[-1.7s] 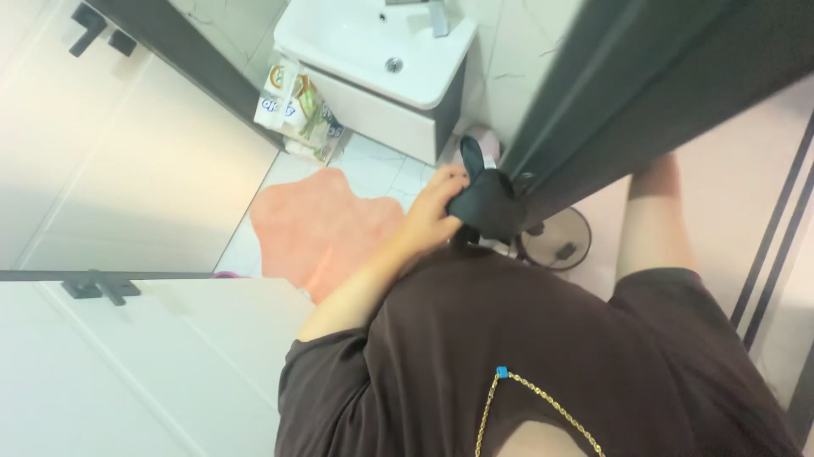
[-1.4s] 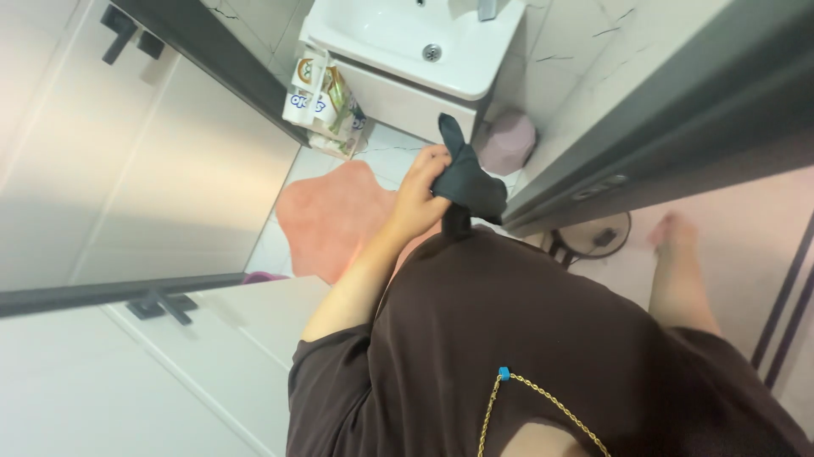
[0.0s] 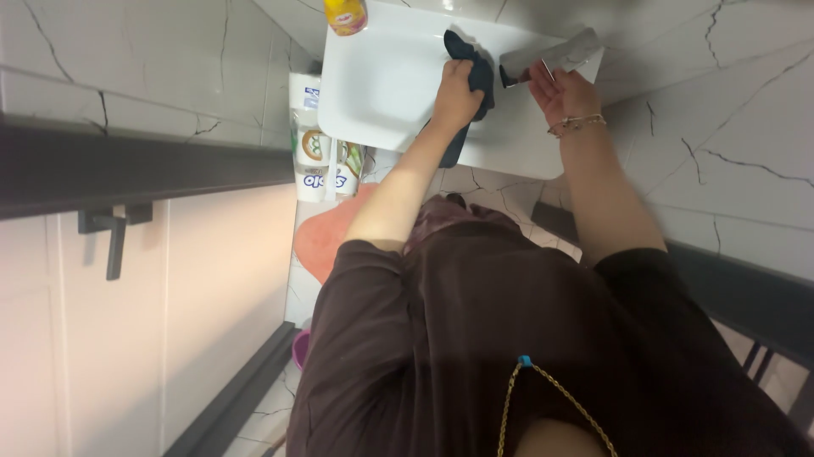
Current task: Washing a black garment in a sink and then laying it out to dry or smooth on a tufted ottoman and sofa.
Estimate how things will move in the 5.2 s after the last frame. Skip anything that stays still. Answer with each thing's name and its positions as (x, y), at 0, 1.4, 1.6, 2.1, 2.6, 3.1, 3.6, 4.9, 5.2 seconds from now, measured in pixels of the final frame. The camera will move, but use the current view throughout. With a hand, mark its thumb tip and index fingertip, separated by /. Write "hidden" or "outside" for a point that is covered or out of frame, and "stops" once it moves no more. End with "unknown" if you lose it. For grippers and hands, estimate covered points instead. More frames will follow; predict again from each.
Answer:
black garment: (476, 84) (468, 76) (480, 87) (497, 94) (498, 86) (501, 88) (513, 94) stops
chrome faucet lever: (570, 53) outside stops
left hand: (476, 90)/(470, 60) (502, 83)/(503, 63) (500, 80)/(499, 68) (504, 75)/(501, 53) (501, 70)/(495, 50) (502, 64)/(500, 49) (517, 86)/(498, 65) (500, 72)/(486, 50) (499, 69)/(498, 60)
right hand: (560, 69)/(554, 64) (498, 85)/(502, 75) (511, 79)/(514, 76) (529, 68)/(519, 69) (508, 69)/(510, 62) (526, 68)/(513, 71) (545, 62)/(528, 58) (525, 60)/(511, 58) (528, 67)/(515, 66)

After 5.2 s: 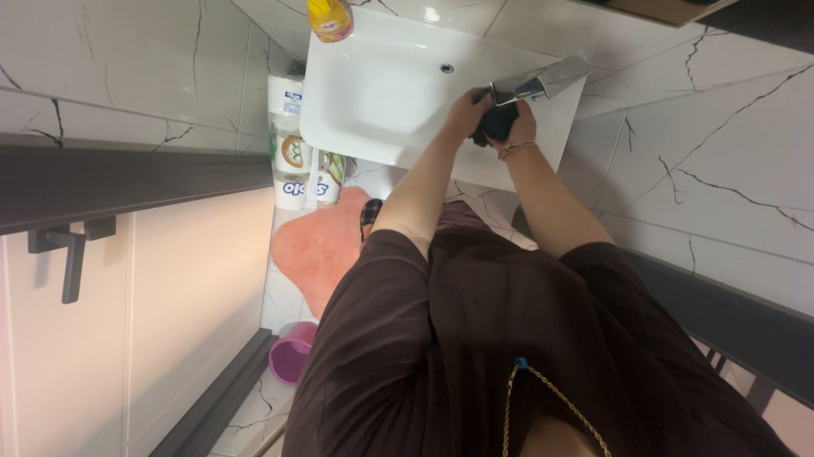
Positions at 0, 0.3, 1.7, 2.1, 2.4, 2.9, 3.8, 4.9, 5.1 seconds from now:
black garment: (496, 119) (494, 122) (475, 107) (478, 105) (480, 105) (470, 92) (470, 94) (465, 105) (466, 106)
left hand: (489, 96)/(487, 87) (491, 99)/(489, 78) (478, 89)/(471, 83) (483, 77)/(477, 75) (483, 65)/(478, 63) (488, 87)/(463, 62) (443, 50)/(447, 41) (471, 117)/(468, 91) (467, 92)/(468, 87)
right hand: (517, 95)/(505, 93) (513, 92)/(491, 98) (503, 89)/(499, 95) (495, 89)/(497, 89) (483, 99)/(493, 102) (492, 89)/(486, 79) (501, 100)/(495, 106) (470, 112)/(476, 97) (493, 101)/(497, 89)

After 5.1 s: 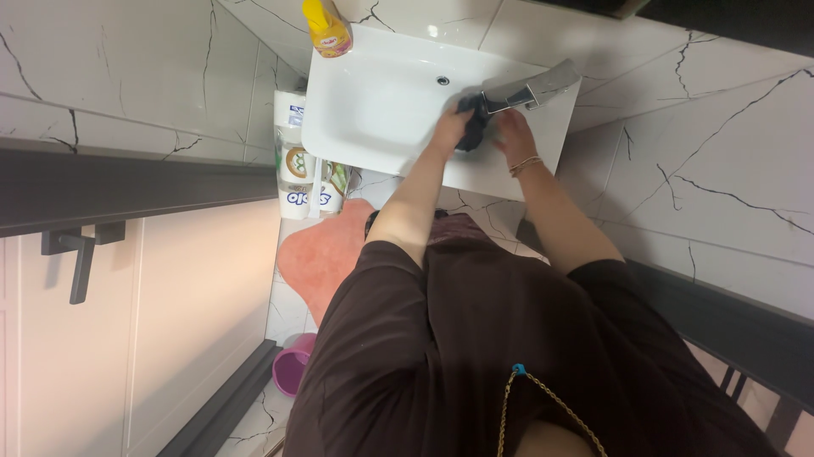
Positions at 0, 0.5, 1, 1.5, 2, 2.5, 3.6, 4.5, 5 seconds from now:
left hand: (472, 110)/(473, 106) (465, 102)/(454, 87) (487, 112)/(476, 99) (470, 97)/(465, 65) (439, 106)/(453, 82) (438, 107)/(440, 88) (482, 115)/(474, 105) (469, 104)/(471, 73) (461, 91)/(459, 84)
right hand: (498, 118)/(501, 107) (496, 99)/(476, 98) (482, 106)/(476, 112) (485, 115)/(484, 101) (513, 94)/(498, 92) (514, 104)/(498, 100) (475, 111)/(466, 117) (460, 119)/(466, 101) (483, 105)/(472, 108)

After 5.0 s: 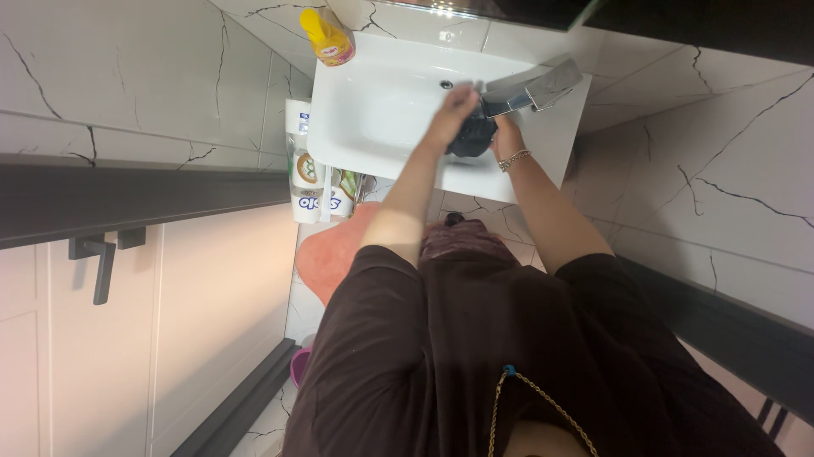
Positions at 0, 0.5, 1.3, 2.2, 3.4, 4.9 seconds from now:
black garment: (472, 133) (462, 120) (493, 129) (476, 125) (468, 110) (484, 125)
left hand: (470, 93)/(469, 85) (424, 104)/(434, 90) (425, 121)/(439, 107) (453, 105)/(458, 83) (463, 76)/(458, 72) (472, 89)/(476, 82)
right hand: (494, 106)/(484, 109) (496, 110)/(500, 103) (524, 103)/(513, 100) (508, 106)/(484, 107) (508, 111)/(492, 135) (501, 114)/(488, 120)

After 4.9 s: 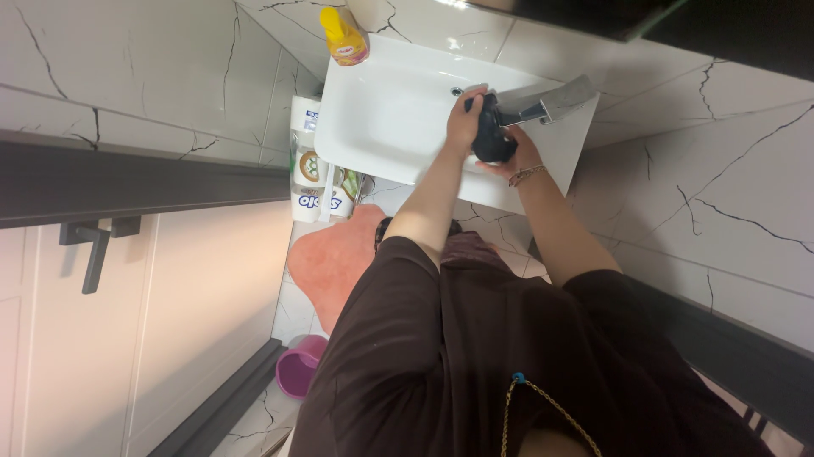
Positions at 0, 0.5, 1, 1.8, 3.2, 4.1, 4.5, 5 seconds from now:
left hand: (482, 97)/(487, 92) (484, 100)/(483, 94) (504, 117)/(502, 105) (477, 102)/(477, 93) (492, 99)/(487, 101) (502, 110)/(492, 111) (499, 107)/(494, 114) (497, 107)/(494, 98)
right hand: (508, 124)/(495, 129) (519, 109)/(501, 114) (515, 122)/(503, 130) (511, 120)/(495, 129) (509, 120)/(503, 117) (512, 107)/(496, 126) (510, 109)/(497, 130) (514, 111)/(502, 116)

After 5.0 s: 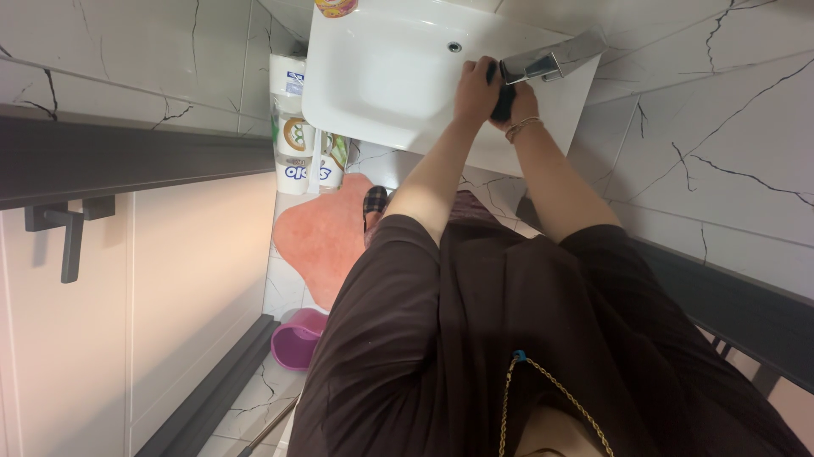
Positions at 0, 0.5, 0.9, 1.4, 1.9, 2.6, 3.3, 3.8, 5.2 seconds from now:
black garment: (502, 99) (509, 94) (506, 93) (502, 93) (498, 93) (491, 92) (473, 66) (481, 82) (494, 97)
left hand: (498, 72)/(494, 62) (499, 74)/(504, 57) (498, 62)/(500, 60) (496, 58)/(493, 71) (492, 61)/(488, 75) (467, 55)/(467, 57) (425, 0)/outside (449, 54)/(453, 43) (476, 65)/(484, 66)
right hand: (512, 76)/(500, 82) (533, 66)/(507, 68) (525, 67)/(508, 75) (514, 65)/(497, 85) (490, 89)/(491, 105) (516, 85)/(517, 86) (490, 97)/(502, 97) (519, 67)/(507, 59) (519, 69)/(491, 78)

